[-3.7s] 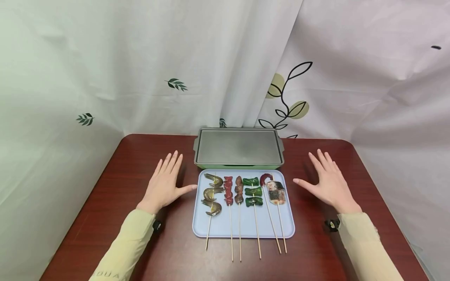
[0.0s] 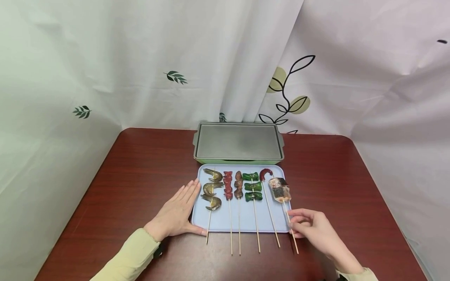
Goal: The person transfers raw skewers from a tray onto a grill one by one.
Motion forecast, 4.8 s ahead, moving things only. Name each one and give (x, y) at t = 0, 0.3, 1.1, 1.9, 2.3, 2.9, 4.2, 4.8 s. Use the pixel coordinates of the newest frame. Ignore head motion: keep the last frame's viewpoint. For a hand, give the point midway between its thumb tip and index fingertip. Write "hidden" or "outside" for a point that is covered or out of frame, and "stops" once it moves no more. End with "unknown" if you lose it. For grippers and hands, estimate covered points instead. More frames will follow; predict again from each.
fish chunk skewer: (281, 192) (284, 188) (275, 139) (270, 141) stops
right hand: (288, 221) (291, 219) (279, 163) (273, 159) (274, 159) (280, 166) (271, 215) (269, 220)

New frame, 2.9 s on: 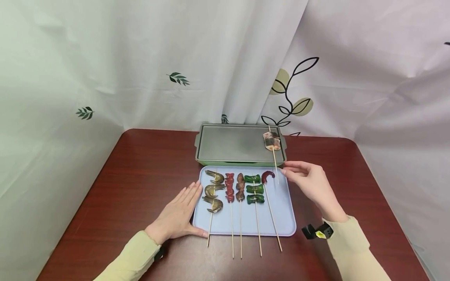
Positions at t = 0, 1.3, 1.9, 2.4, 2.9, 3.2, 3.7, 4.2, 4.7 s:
red octopus tentacle skewer: (265, 185) (265, 185) (265, 185) (265, 185) (265, 184) (263, 183) (257, 180) (254, 173) (258, 152)
right hand: (282, 169) (273, 218) (271, 223) (271, 223) (273, 222) (272, 222) (268, 222) (265, 215) (269, 197)

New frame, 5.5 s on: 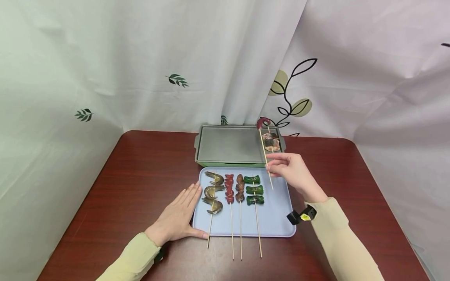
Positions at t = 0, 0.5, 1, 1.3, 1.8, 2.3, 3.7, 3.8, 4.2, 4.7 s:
right hand: (265, 162) (261, 160) (259, 160) (259, 161) (261, 157) (266, 156) (270, 203) (268, 206) (262, 214) (257, 218)

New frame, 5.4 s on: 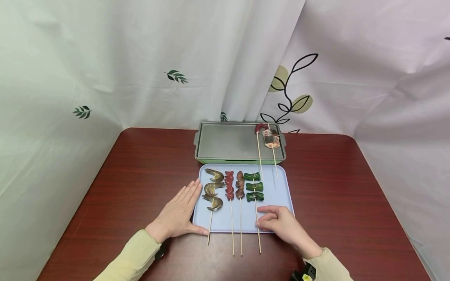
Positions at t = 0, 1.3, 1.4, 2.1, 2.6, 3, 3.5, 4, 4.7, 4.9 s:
green pepper skewer: (255, 187) (255, 186) (255, 186) (256, 185) (254, 183) (247, 179) (246, 160) (258, 127) (249, 127) (247, 131)
right hand: (255, 220) (257, 219) (257, 220) (259, 219) (258, 219) (254, 220) (252, 205) (260, 171) (251, 156) (248, 157)

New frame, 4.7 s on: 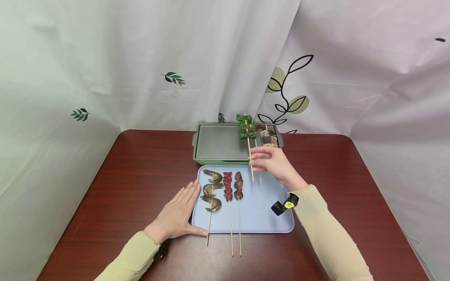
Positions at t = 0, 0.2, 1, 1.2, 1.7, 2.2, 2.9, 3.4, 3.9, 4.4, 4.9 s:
right hand: (249, 157) (246, 158) (247, 158) (248, 156) (255, 146) (259, 155) (251, 185) (246, 203) (240, 212) (238, 217) (239, 216)

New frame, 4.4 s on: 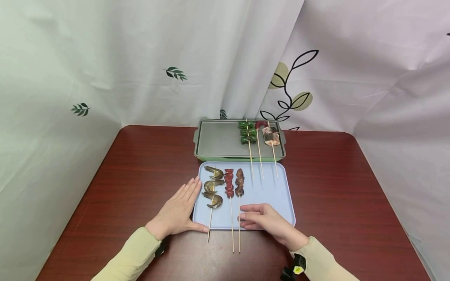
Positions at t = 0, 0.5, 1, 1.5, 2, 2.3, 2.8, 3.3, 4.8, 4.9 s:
brown meat skewer: (240, 185) (241, 185) (242, 185) (243, 185) (243, 183) (241, 182) (238, 181) (236, 178) (242, 126) (241, 126)
right hand: (239, 215) (240, 214) (243, 215) (244, 217) (245, 217) (244, 217) (243, 217) (242, 215) (242, 160) (240, 157)

